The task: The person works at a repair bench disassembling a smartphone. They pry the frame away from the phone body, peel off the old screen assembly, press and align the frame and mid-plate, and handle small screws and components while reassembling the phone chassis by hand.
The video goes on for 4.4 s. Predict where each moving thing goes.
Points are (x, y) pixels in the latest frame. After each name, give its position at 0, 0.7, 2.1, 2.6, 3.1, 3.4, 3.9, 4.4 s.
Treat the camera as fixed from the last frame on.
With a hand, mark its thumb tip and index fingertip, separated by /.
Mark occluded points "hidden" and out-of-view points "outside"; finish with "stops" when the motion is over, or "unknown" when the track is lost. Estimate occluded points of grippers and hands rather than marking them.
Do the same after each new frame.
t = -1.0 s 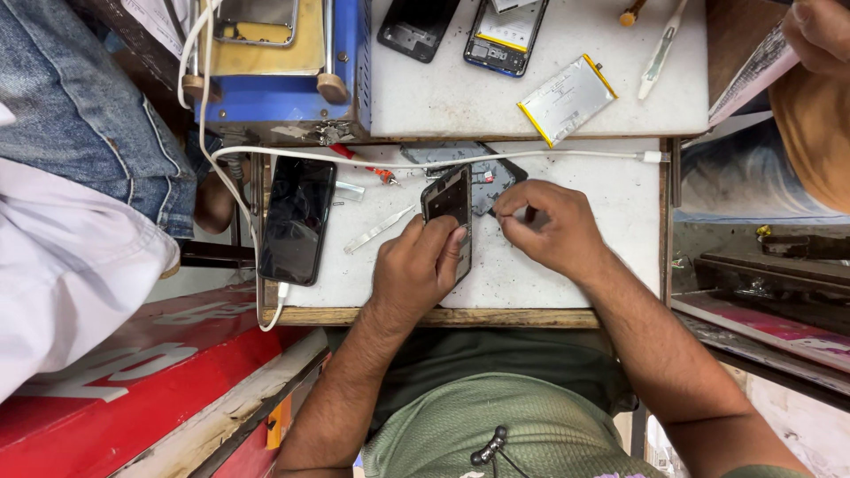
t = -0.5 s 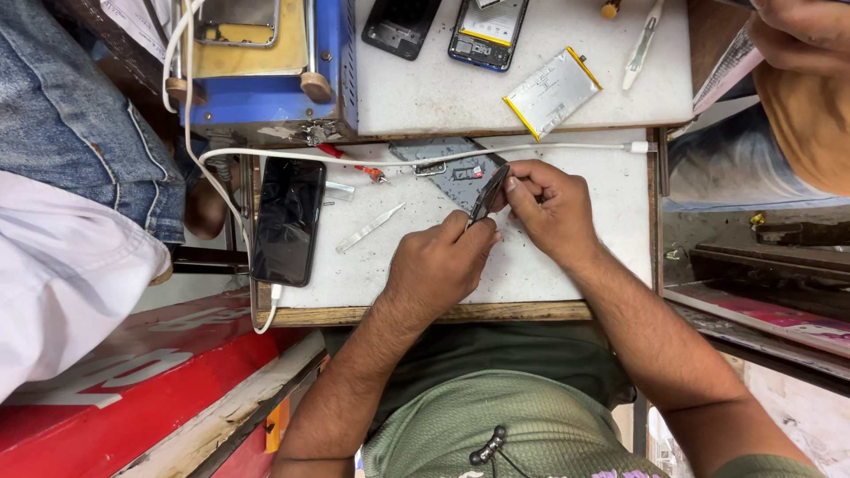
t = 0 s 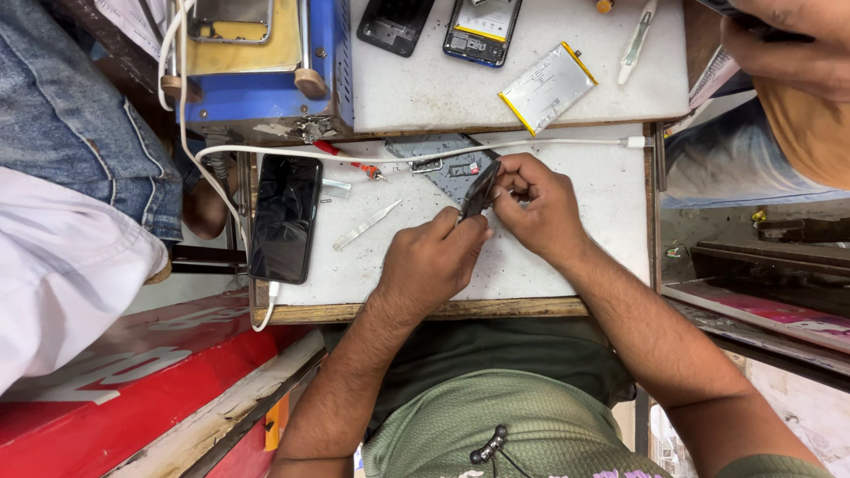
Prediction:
black and silver phone mid-frame: (475, 197) (479, 197) (431, 247) (433, 250) (430, 247) (430, 245) (433, 244) (438, 249)
left hand: (488, 237)/(479, 226) (487, 239)/(476, 233) (392, 207)/(389, 196) (397, 193)/(393, 188) (401, 190)/(399, 187) (407, 193)/(405, 191) (414, 196)/(413, 194) (389, 226)/(390, 209)
right hand: (498, 188)/(496, 173) (499, 187)/(496, 173) (446, 247)/(439, 215) (449, 261)/(443, 241) (448, 257)/(445, 244) (447, 255)/(447, 243) (450, 248)/(450, 237) (477, 233)/(454, 220)

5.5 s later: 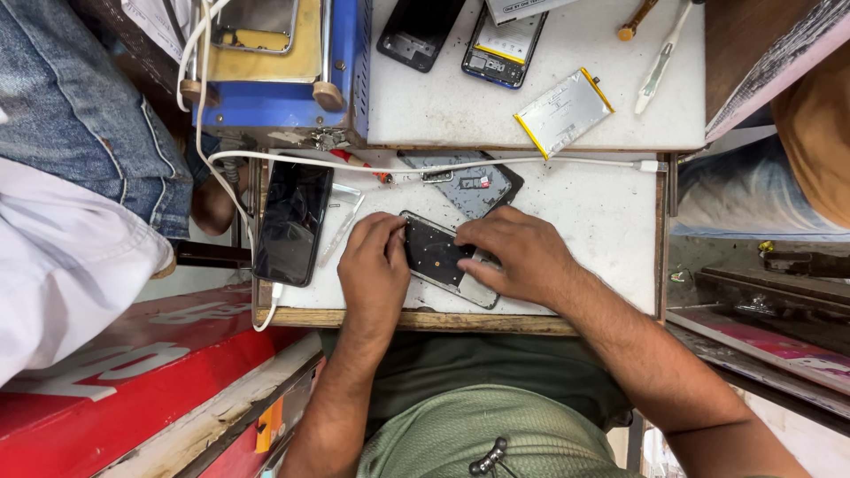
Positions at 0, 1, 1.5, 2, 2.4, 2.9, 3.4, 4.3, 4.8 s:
black and silver phone mid-frame: (446, 260) (439, 258) (431, 250) (433, 258) (428, 253) (435, 256) (436, 253) (429, 257) (427, 259)
left hand: (398, 232)/(397, 220) (394, 220)/(389, 210) (375, 220)/(382, 210) (369, 219)/(372, 214) (435, 256)/(434, 248) (415, 245)/(413, 235) (392, 211)/(386, 205) stops
right hand: (463, 271)/(459, 240) (456, 302)/(442, 261) (446, 292)/(436, 253) (465, 252)/(464, 240) (458, 267)/(460, 258) (464, 256)/(464, 252) (526, 214)/(527, 185) (464, 319)/(478, 270) (462, 320)/(478, 275)

